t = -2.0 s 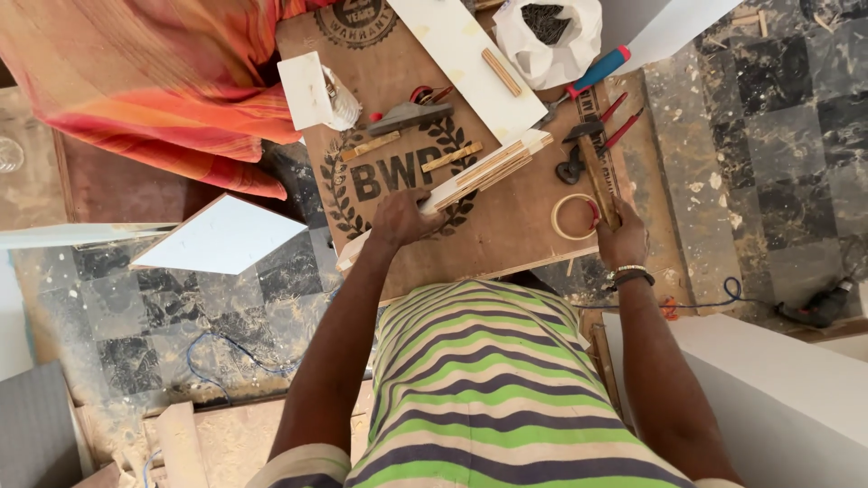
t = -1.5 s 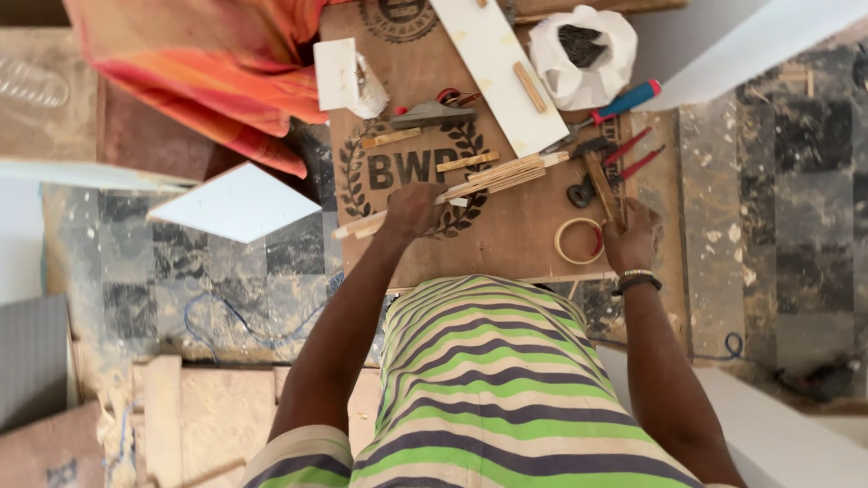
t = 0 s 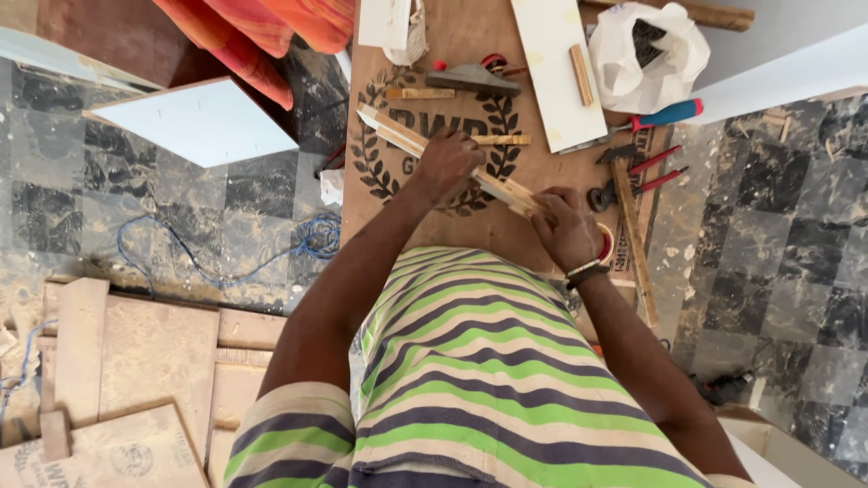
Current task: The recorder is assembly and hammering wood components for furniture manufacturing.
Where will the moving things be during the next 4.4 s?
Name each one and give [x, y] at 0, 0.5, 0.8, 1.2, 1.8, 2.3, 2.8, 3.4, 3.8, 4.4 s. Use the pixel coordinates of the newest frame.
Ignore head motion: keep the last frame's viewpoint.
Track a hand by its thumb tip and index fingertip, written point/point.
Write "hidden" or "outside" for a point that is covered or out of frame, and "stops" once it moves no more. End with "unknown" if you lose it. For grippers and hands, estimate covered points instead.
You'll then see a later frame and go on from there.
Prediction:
long white laminated plywood panel with attached strips: [454, 165] [474, 171] [461, 206] [400, 238] [414, 199] [413, 198] [412, 195] [414, 194] [420, 194] [424, 196]
small white-faced plywood strip: hidden hidden [470, 182] [449, 163] [488, 216] [479, 210] [480, 208] [485, 209] [490, 208] [507, 215]
left hand: [472, 187]/[475, 167] [468, 176]/[470, 157] [450, 200]/[461, 194] [387, 250]/[390, 233] [414, 208]/[418, 194] stops
right hand: [532, 214]/[538, 198] [569, 135]/[584, 114] [506, 151]/[506, 130] [457, 177]/[461, 165] [500, 229]/[502, 217] [493, 220]/[493, 210] [492, 223]/[491, 213] [508, 218]/[504, 209] [520, 220]/[523, 217] [539, 224]/[539, 222]

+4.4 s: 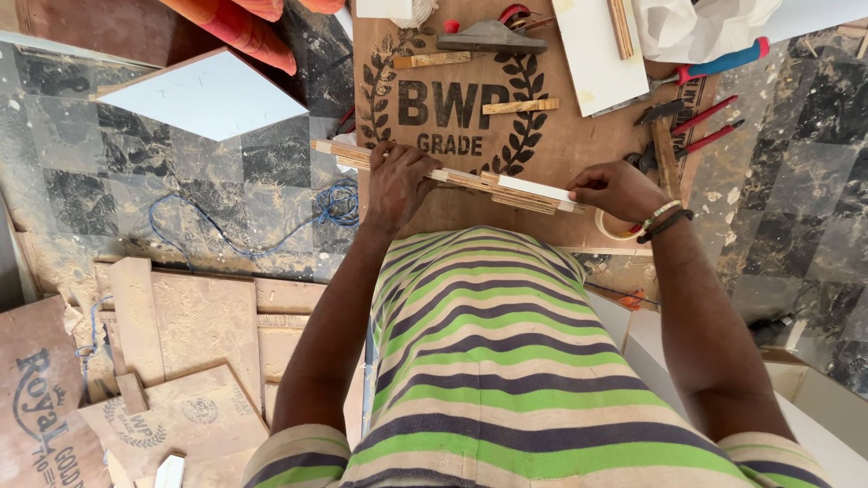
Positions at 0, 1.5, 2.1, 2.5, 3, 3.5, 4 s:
small white-faced plywood strip: [536, 188] [554, 155] [553, 168] [542, 167] [542, 157] [543, 157] [548, 154]
right hand: [572, 196]/[571, 193] [597, 167]/[588, 165] [595, 171]/[588, 173] [579, 178]/[571, 178] [579, 163]/[573, 162] [574, 171]/[574, 161] [579, 165]/[581, 159]

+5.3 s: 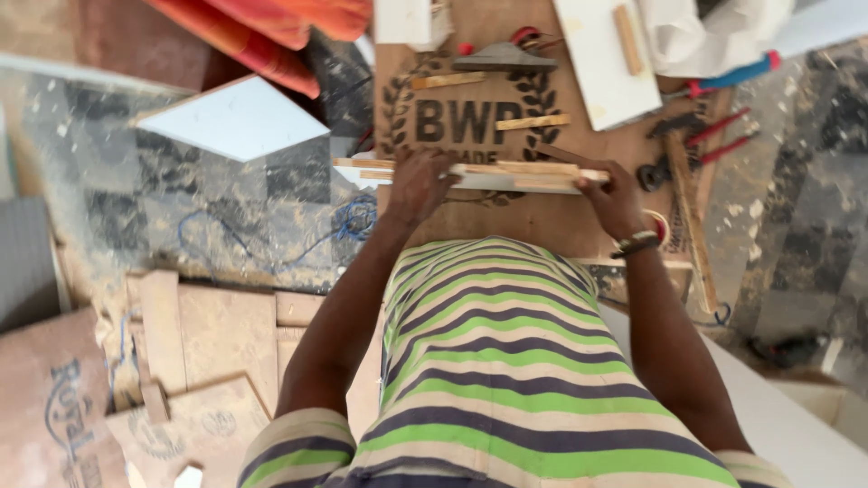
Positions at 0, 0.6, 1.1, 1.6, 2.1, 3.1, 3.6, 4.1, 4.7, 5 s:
long white laminated plywood panel with attached strips: [604, 49] [604, 49] [604, 49] [604, 49] outside outside outside [578, 21] stops
left hand: [459, 179]/[458, 164] [337, 167]/[327, 160] [328, 172]/[341, 166] [343, 179]/[346, 173] stops
right hand: [578, 181]/[585, 170] [579, 197]/[581, 178] [588, 191]/[589, 175] [599, 191]/[599, 178] [609, 105]/[656, 80] [589, 123]/[609, 112] [585, 122]/[604, 103] [628, 103]/[606, 105] [640, 106]/[613, 110] [626, 102]/[613, 102]

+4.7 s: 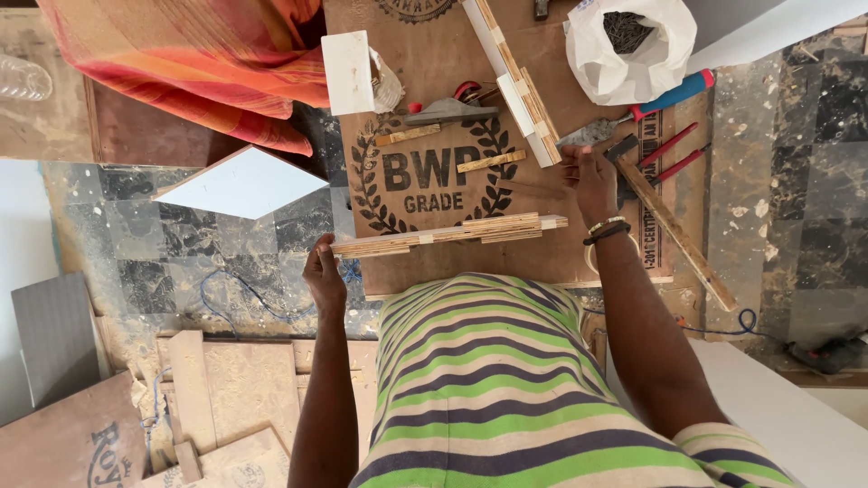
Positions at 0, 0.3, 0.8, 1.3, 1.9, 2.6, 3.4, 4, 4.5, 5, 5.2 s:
long white laminated plywood panel with attached strips: [448, 235] [447, 234] [446, 236] [449, 240] [446, 239] [462, 235] [454, 251] [443, 255] [438, 245] [451, 257] [447, 249]
wooden-handled hammer: [671, 224] [671, 224] [671, 224] [671, 224] [680, 226] [680, 218] [672, 234] [620, 193] [603, 197] stops
small white-faced plywood strip: [541, 188] [541, 188] [541, 188] [541, 188] [541, 188] [541, 188] [541, 188] [541, 188] [541, 188] [524, 179] [529, 184]
left hand: [323, 244]/[329, 235] [322, 244]/[328, 235] [322, 246]/[327, 235] [326, 247]/[330, 237] [339, 241]/[341, 240] [339, 228]/[355, 238] [347, 249]/[353, 256] [343, 248]/[345, 245] [339, 230]/[334, 225] [354, 261]/[367, 266] [350, 260]/[364, 258]
right hand: [587, 146]/[565, 150] [572, 143]/[562, 144] [561, 139]/[562, 151] [558, 179]/[573, 176] [642, 220]/[673, 200] [650, 220]/[681, 197] [662, 219]/[653, 228] [609, 199]/[624, 182] [542, 201]/[556, 174] [535, 202]/[551, 194] [544, 207]/[555, 204]

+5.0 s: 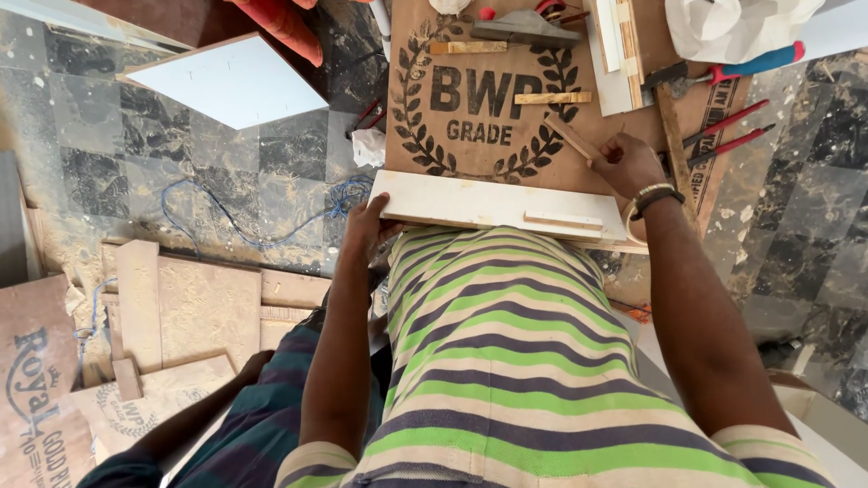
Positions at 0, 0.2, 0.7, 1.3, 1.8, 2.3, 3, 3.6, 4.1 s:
long white laminated plywood panel with attached strips: [496, 206] [497, 196] [493, 190] [482, 188] [482, 188] [482, 188] [488, 197] [488, 193] [476, 183]
small white-faced plywood strip: [574, 140] [581, 145] [566, 166] [436, 204] [430, 202] [430, 197] [443, 172] [443, 162] [459, 140]
left hand: [383, 195]/[393, 204] [381, 192]/[393, 194] [388, 184]/[379, 205] [405, 232]/[401, 197] [399, 211]/[395, 194] [385, 223]/[386, 186] [388, 189]/[399, 157] [388, 178]/[390, 154] [386, 176]/[390, 149]
right hand: [589, 164]/[608, 158] [602, 169]/[613, 169] [591, 187]/[600, 176] [464, 214]/[467, 208] [450, 215]/[453, 198] [455, 209]/[457, 195] [470, 181]/[470, 171] [474, 176]/[472, 164] [481, 158]/[484, 146]

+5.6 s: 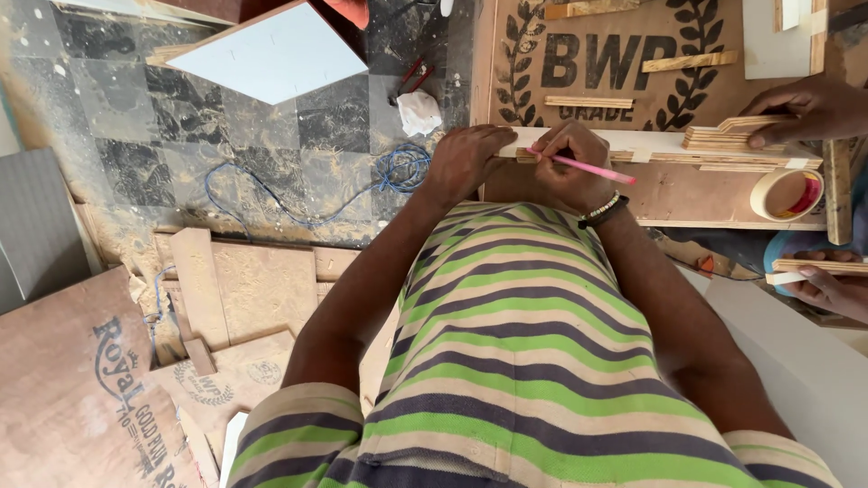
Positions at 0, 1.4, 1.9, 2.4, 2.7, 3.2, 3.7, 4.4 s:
long white laminated plywood panel with attached strips: [648, 146] [626, 161] stops
pink pen: [582, 165] [573, 161] [557, 174] stops
left hand: [504, 161]/[510, 136] [497, 172]/[507, 142] stops
right hand: [538, 153]/[550, 155] [532, 164]/[542, 161] [522, 174]/[531, 172] stops

